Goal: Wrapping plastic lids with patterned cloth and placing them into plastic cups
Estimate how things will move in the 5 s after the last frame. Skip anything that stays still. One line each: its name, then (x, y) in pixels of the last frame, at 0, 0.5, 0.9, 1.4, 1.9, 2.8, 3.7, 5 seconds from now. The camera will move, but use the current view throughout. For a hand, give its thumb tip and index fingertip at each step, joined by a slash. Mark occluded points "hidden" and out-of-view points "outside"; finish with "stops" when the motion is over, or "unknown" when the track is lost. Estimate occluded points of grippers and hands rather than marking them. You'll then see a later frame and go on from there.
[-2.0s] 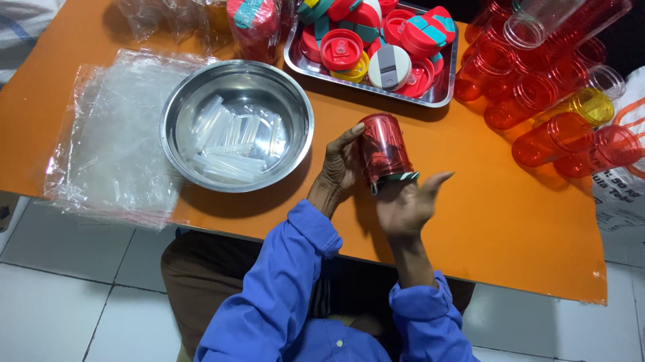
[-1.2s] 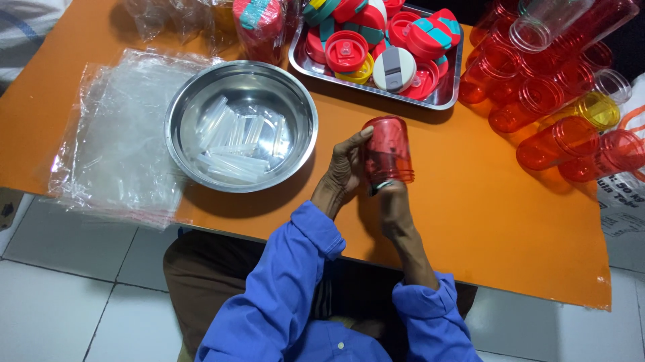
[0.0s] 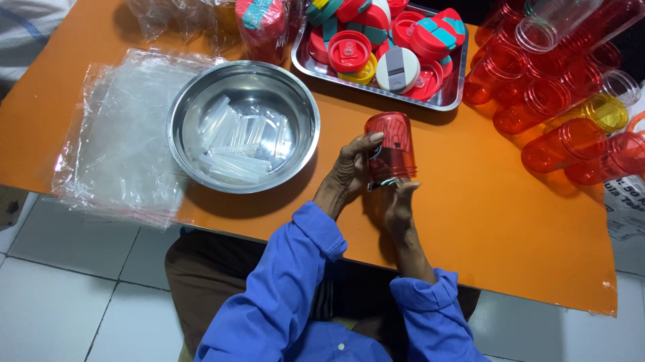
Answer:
red translucent plastic cup: (390, 147) (388, 146) (381, 150) (384, 149) (389, 148) (391, 149) (387, 144) (385, 160)
green and white patterned cloth: (387, 175) (386, 175) (377, 163) (380, 168) (383, 176) (392, 179) (394, 191) (402, 120)
left hand: (383, 136)/(385, 134) (386, 134)/(391, 130) (379, 135)/(383, 131) (377, 132)/(385, 130) (386, 129)/(393, 133) (389, 133)/(395, 135) (385, 127)/(395, 132) (384, 131)/(399, 132)
right hand: (418, 190)/(394, 142) (436, 181)/(400, 137) (430, 171)/(391, 148) (430, 193)/(394, 166) (427, 193)/(391, 163) (441, 169)/(398, 136) (378, 182)/(385, 175) (408, 118)/(395, 116)

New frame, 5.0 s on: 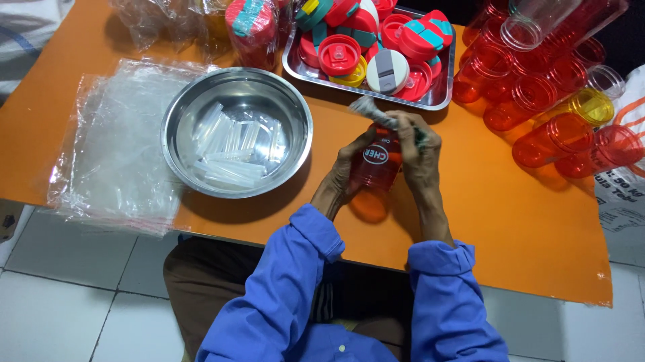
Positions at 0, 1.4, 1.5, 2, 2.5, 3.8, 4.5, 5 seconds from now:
red translucent plastic cup: (377, 161) (356, 133) (357, 134) (364, 141) (368, 143) (372, 144) (374, 145) (377, 141)
green and white patterned cloth: (391, 121) (379, 131) (379, 131) (396, 139) (403, 137) (399, 138) (404, 139) (410, 133)
left hand: (375, 132)/(389, 133) (340, 111)/(356, 108) (340, 112)/(355, 109) (357, 121)/(361, 116) (355, 121)/(360, 116) (372, 125)/(370, 116) (372, 128)/(370, 117) (382, 124)/(377, 122)
right hand: (397, 118)/(384, 118) (367, 154)/(379, 117) (367, 146)/(378, 120) (374, 146)/(386, 133) (376, 148)/(389, 133) (384, 144)/(398, 132) (385, 146)/(398, 132) (398, 148)/(405, 129)

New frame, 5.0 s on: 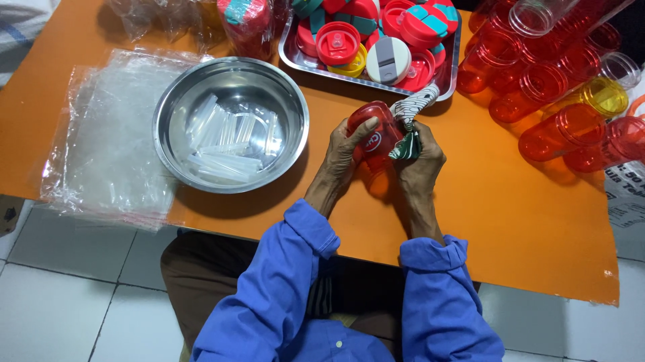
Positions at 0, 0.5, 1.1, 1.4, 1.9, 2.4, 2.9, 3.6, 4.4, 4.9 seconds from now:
red translucent plastic cup: (375, 135) (368, 124) (370, 125) (373, 125) (376, 126) (383, 130) (381, 130) (383, 128) (369, 116) (374, 117)
green and white patterned cloth: (409, 127) (393, 154) (384, 162) (386, 167) (404, 165) (404, 167) (399, 163) (409, 158) (414, 160) (405, 158)
left hand: (379, 118)/(374, 116) (357, 104)/(355, 109) (363, 113)/(359, 111) (365, 112)/(365, 109) (368, 113)/(365, 113) (377, 117)/(374, 114) (373, 119)/(372, 111) (371, 117)/(368, 110) (350, 105)/(351, 103) (351, 109)/(358, 107)
right hand: (397, 142)/(404, 123) (392, 157)/(389, 145) (368, 162)/(368, 156) (354, 165)/(367, 148) (358, 159)/(373, 149) (403, 141)/(372, 134) (439, 139)/(382, 115) (442, 129)/(391, 116) (400, 139)/(401, 145) (368, 152)/(427, 112)

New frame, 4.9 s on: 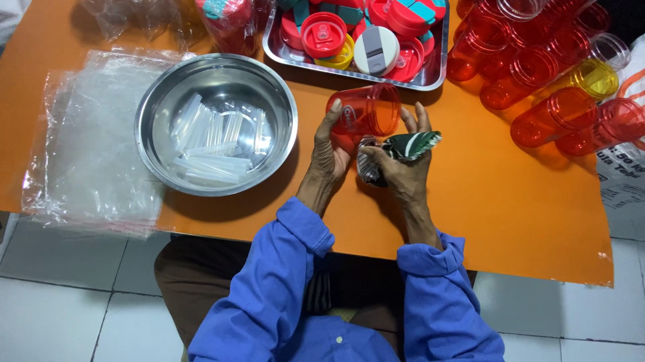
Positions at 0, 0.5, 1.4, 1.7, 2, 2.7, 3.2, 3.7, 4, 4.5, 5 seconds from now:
red translucent plastic cup: (364, 112) (406, 127) (475, 135) (476, 134) (475, 134) (469, 121) stops
green and white patterned cloth: (397, 153) (415, 162) (475, 155) (477, 153) (477, 157) (419, 183) (409, 121) (433, 34) (427, 4) (434, 6) (392, 102)
left hand: (340, 105)/(347, 103) (375, 125)/(379, 113) (390, 142)/(389, 124) (390, 143)/(388, 125) (391, 144)/(388, 126) (387, 142)/(387, 126) (373, 132)/(372, 117) (368, 121)/(366, 92) (373, 120)/(368, 90) (369, 120)/(366, 93) (357, 114)/(360, 92)
right hand: (360, 149)/(418, 105) (384, 137)/(442, 110) (441, 136)/(511, 115) (439, 137)/(518, 110) (435, 139)/(522, 114) (381, 178)/(423, 155) (396, 122)/(401, 118) (404, 39)/(435, 29) (391, 21)/outside (405, 13)/(453, 6) (374, 105)/(403, 102)

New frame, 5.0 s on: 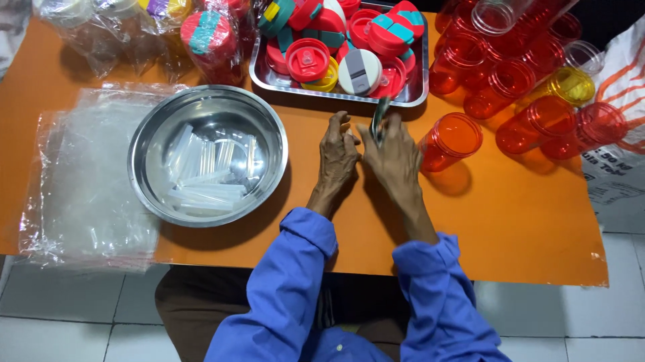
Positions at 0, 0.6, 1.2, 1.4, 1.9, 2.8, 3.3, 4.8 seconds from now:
green and white patterned cloth: (379, 119) (376, 207) (390, 224) (390, 224) (390, 224) (390, 224) (390, 224) (388, 156)
red lid with teal stripe: (389, 34) (389, 34) (389, 34) (389, 34) (385, 32) (379, 98) (355, 152) (349, 148)
left hand: (345, 133)/(347, 111) (350, 133)/(349, 121) (353, 93)/(347, 72) (366, 71)/(353, 33) (366, 69)/(364, 32) (390, 109)/(384, 73) (361, 147)/(353, 132) (348, 142)/(345, 137)
right hand: (360, 125)/(389, 119) (373, 235)/(377, 179) (402, 77)/(415, 60) (384, 45)/(410, 18) (370, 41)/(403, 15) (383, 120)/(386, 85) (358, 172)/(365, 132) (390, 161)/(403, 154)

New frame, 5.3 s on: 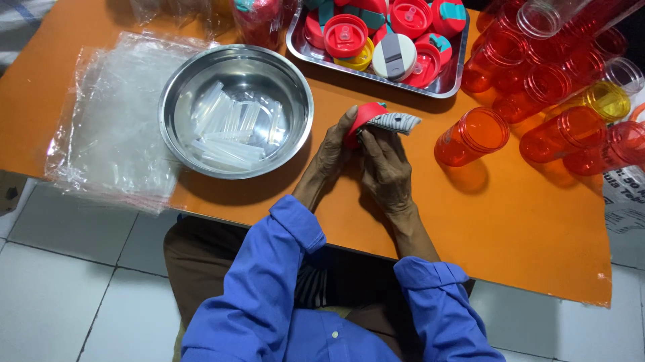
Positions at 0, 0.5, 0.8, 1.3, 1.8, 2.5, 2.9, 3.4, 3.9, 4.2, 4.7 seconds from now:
green and white patterned cloth: (391, 124) (385, 131) (368, 143) (378, 135) (395, 134) (397, 116) (393, 111) (366, 104) (352, 142) (368, 104) (385, 104)
red lid with teal stripe: (365, 123) (364, 123) (367, 123) (367, 126) (364, 123) (358, 123) (359, 121) (352, 124) (357, 120) (357, 134) (357, 125)
left hand: (363, 102)/(379, 123) (349, 102)/(377, 110) (355, 106)/(379, 118) (355, 105)/(377, 120) (356, 103)/(387, 111) (340, 98)/(373, 115) (342, 103)/(372, 112) (338, 106)/(368, 105) (341, 102)/(371, 117) (348, 171)/(362, 172) (349, 97)/(366, 136)
right hand: (368, 152)/(362, 133) (377, 145)/(379, 131) (363, 161)/(361, 154) (391, 141)/(386, 160) (367, 159)/(356, 138) (389, 144)/(387, 127) (397, 135)/(398, 123) (355, 137)/(372, 112) (359, 164)/(357, 160) (374, 148)/(371, 149) (383, 123)/(380, 140)

